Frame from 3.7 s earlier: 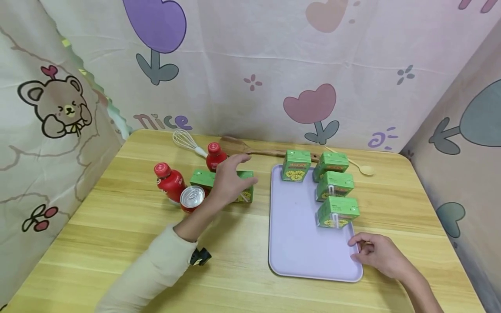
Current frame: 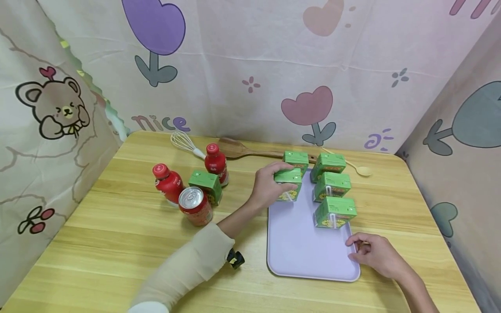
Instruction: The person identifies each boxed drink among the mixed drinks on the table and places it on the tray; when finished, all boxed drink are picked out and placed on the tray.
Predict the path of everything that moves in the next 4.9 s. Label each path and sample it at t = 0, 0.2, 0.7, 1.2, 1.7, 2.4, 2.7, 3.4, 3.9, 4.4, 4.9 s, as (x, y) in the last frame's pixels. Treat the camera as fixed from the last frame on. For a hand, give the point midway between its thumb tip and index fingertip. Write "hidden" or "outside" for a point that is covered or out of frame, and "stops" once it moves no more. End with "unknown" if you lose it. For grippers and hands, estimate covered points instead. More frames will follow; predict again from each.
green drink carton: (287, 183) (292, 183) (297, 186) stops
left hand: (291, 177) (296, 177) (301, 181) (302, 179) (299, 176) (248, 171) (218, 171) (203, 180) (195, 177) stops

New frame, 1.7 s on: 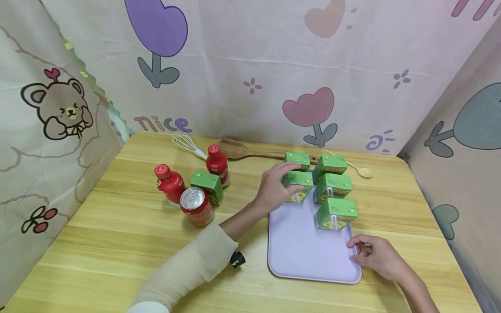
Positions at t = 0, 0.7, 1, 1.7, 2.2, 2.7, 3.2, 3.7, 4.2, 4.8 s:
green drink carton: (207, 186) (207, 186) (207, 186) (210, 187) (209, 186) (207, 185) (207, 184) (210, 183) (217, 179) (228, 175)
left hand: (300, 177) (249, 172) (219, 172) (204, 180) (196, 178) (196, 179) (198, 180) (204, 178) (212, 173) (225, 167)

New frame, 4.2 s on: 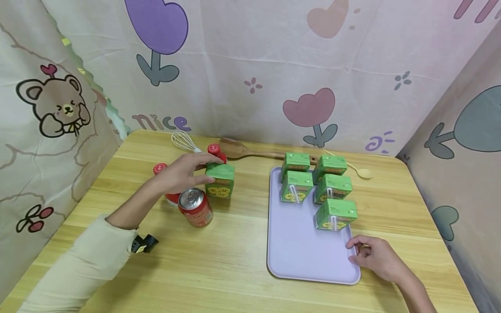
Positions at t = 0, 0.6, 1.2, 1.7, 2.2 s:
green drink carton: (220, 180) (232, 177) (255, 183) (274, 194) hidden
left hand: (212, 173) (225, 167) (246, 171) (266, 183) unknown

